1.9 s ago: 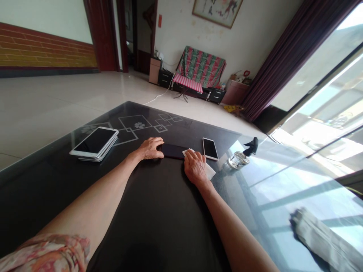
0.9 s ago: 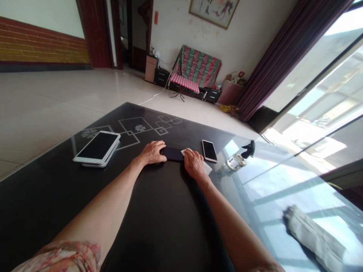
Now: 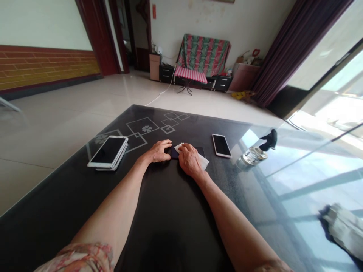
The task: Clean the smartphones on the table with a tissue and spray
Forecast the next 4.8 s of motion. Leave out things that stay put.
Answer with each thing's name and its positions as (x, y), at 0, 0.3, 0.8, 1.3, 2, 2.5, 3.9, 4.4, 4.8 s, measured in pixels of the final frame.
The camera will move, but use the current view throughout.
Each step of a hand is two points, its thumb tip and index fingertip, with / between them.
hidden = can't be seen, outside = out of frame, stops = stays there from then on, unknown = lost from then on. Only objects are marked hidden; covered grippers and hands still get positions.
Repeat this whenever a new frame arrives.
right hand: (182, 152)/(178, 150) (180, 152)/(177, 151) (176, 155)/(173, 154) (177, 155)/(172, 150) (179, 154)/(172, 152) (179, 155)/(173, 153) (183, 153)/(175, 155) (191, 153)/(185, 158) (191, 156)/(186, 158)

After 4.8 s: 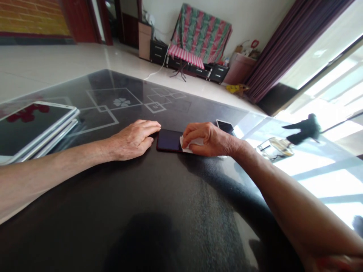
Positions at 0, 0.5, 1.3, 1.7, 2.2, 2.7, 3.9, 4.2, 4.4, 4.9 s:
white tissue: (201, 146) (216, 153) (231, 156) (230, 159) (224, 154) (217, 151) (203, 150) (198, 148) (188, 146) (206, 149)
left hand: (153, 137)/(163, 131) (153, 137)/(163, 130) (153, 137)/(162, 129) (152, 138)/(162, 129) (152, 138)/(163, 130) (152, 137)/(162, 129) (160, 148)/(164, 131) stops
right hand: (190, 146)/(183, 151) (203, 146)/(197, 151) (215, 145)/(213, 148) (210, 143)/(205, 147) (207, 136)/(197, 136) (202, 132)/(195, 130) (193, 135)/(186, 136) (184, 135)/(176, 134) (175, 133)/(167, 132) (192, 136)/(183, 135)

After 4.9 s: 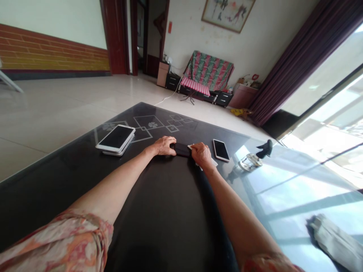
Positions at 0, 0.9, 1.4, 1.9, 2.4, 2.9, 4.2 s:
white tissue: (204, 157) (196, 155) (190, 154) (191, 154) (190, 154) (191, 155) (195, 159)
left hand: (175, 154)/(177, 144) (173, 152)/(176, 145) (172, 151)/(176, 145) (170, 145)/(177, 145) (169, 144)/(176, 145) (170, 145)/(176, 145) (171, 146)/(176, 144)
right hand: (195, 148)/(189, 147) (186, 148)/(182, 147) (180, 148)/(175, 146) (182, 146)/(177, 145) (182, 147)/(177, 149) (183, 149)/(177, 149) (187, 152)/(182, 152)

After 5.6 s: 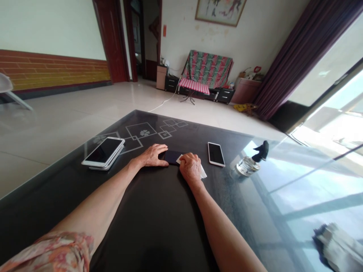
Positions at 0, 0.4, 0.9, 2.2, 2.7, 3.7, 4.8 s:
right hand: (185, 159)/(180, 161) (185, 163)/(180, 163) (187, 163)/(182, 162) (188, 159)/(184, 157) (185, 160)/(179, 155) (187, 158)/(182, 154) (183, 159)/(179, 155)

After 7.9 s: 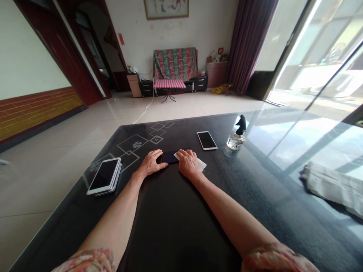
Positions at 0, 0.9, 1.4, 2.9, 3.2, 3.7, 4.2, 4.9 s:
white tissue: (191, 161) (191, 161) (194, 158) (178, 162) stops
left hand: (167, 165)/(164, 153) (168, 164)/(165, 153) (169, 166)/(166, 153) (148, 168)/(150, 157) (151, 168)/(149, 156) (157, 166)/(154, 153) (153, 166)/(154, 156) (153, 166)/(154, 154)
right hand: (180, 158)/(176, 156) (180, 157)/(177, 154) (185, 153)/(182, 150) (170, 157)/(166, 155) stops

